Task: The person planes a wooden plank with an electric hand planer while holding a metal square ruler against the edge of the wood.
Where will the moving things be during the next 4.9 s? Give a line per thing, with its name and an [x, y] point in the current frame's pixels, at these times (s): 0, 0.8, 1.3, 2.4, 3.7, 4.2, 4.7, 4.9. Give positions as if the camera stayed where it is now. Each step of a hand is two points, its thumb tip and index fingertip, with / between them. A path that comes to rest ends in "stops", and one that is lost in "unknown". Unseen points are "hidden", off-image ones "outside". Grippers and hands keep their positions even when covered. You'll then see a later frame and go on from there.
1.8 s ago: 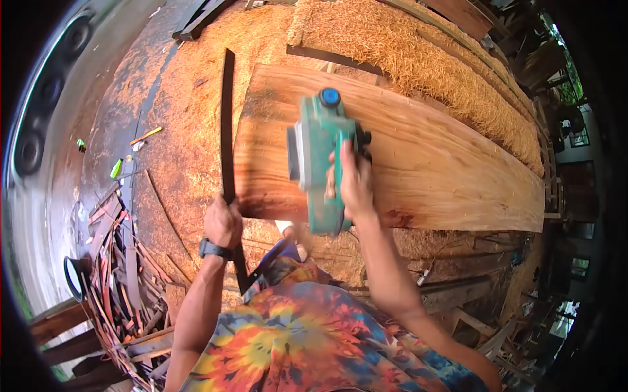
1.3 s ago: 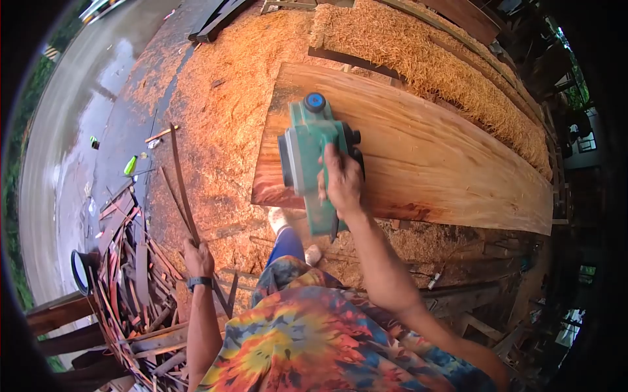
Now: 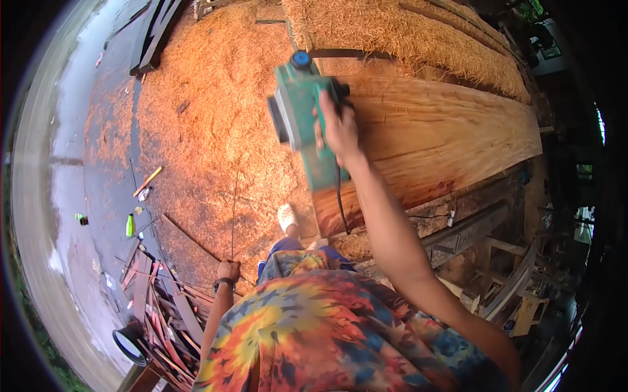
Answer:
green electric hand planer: [309, 116] [315, 161] [323, 182] [335, 226] [339, 242] [322, 151] [321, 97] [370, 109]
dark metal L-shaped square ruler: [233, 245] [235, 260] [214, 249] [228, 262] [228, 264] [223, 248] [210, 220] [206, 209]
left hand: [239, 260]/[235, 265] [245, 278]/[241, 280] [225, 263]/[224, 268] [236, 276]/[234, 279] [237, 276]/[235, 281] [228, 262]/[226, 265] [219, 235]/[218, 240] [215, 224]/[217, 230]
right hand: [324, 92]/[315, 115] [333, 144]/[321, 163] [342, 176]/[328, 191] [353, 240]/[339, 244] [349, 265]/[344, 271] [331, 142]/[323, 160] [320, 98]/[326, 99] [376, 116]/[380, 111]

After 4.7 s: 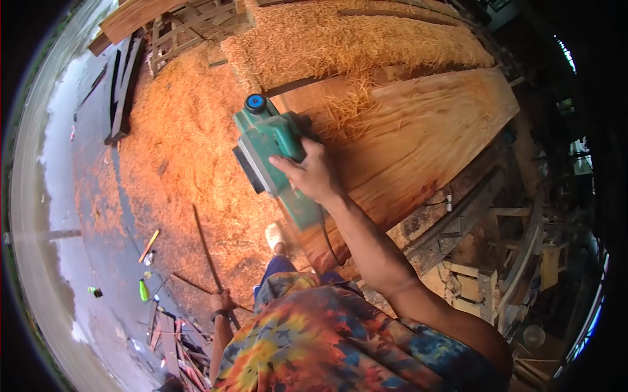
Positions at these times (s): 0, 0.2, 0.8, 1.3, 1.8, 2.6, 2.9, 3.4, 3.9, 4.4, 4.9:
green electric hand planer: [275, 155] [325, 153] [395, 152] [406, 157] [405, 158] [404, 157] [406, 157] [404, 156] [402, 158] [394, 175] [362, 240]
dark metal L-shaped square ruler: [215, 276] [209, 269] [246, 279] [296, 223] [290, 213] [291, 215] [291, 215] [291, 212] [246, 267] [242, 302] [259, 293]
left hand: [227, 288]/[228, 293] [221, 280]/[224, 285] [256, 283]/[253, 290] [298, 222]/[286, 229] [293, 209]/[276, 217] [276, 209]/[257, 229] [281, 205]/[264, 226] [297, 202]/[272, 220] [258, 271]/[257, 272] [251, 304]/[253, 307] [266, 305]/[268, 308]
right hand: [273, 158]/[281, 153] [332, 159]/[336, 151] [406, 145]/[397, 139] [406, 146]/[403, 146] [404, 148]/[400, 148] [403, 148]/[398, 144] [404, 148]/[399, 145] [406, 142]/[396, 142] [417, 131]/[398, 136] [414, 148]/[397, 158] [398, 264]/[381, 263]

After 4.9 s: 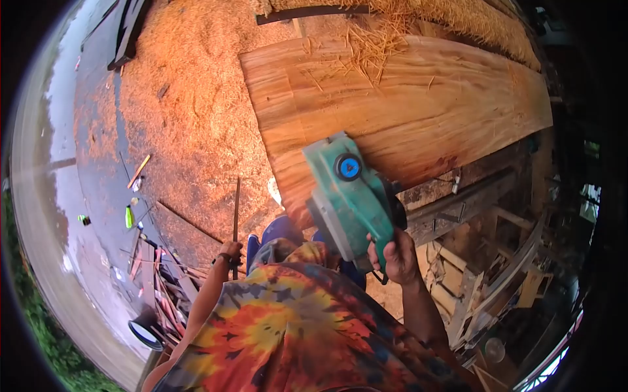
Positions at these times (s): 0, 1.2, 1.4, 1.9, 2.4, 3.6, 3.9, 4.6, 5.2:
green electric hand planer: [353, 203] [350, 214] [338, 182] [307, 115] [322, 162] [308, 175] [287, 98] [317, 243] [293, 183]
dark metal L-shaped square ruler: [235, 233] [244, 264] [245, 260] [235, 245] [243, 249] [238, 246] [234, 240] [246, 253] [238, 244]
left hand: [241, 248]/[242, 251] [255, 270]/[256, 276] [253, 262]/[255, 269] [245, 254]/[249, 258] [250, 253]/[252, 263] [244, 250]/[250, 261] [240, 242]/[246, 253] [253, 257]/[255, 269] [244, 249]/[247, 261]
right hand: [391, 247]/[370, 238] [369, 233]/[356, 232] [356, 180]/[351, 197] [311, 73]/[304, 96] [341, 155]/[331, 170] [327, 182]/[322, 186] [296, 62]/[295, 85] [329, 281]/[331, 271] [293, 191]/[301, 194]

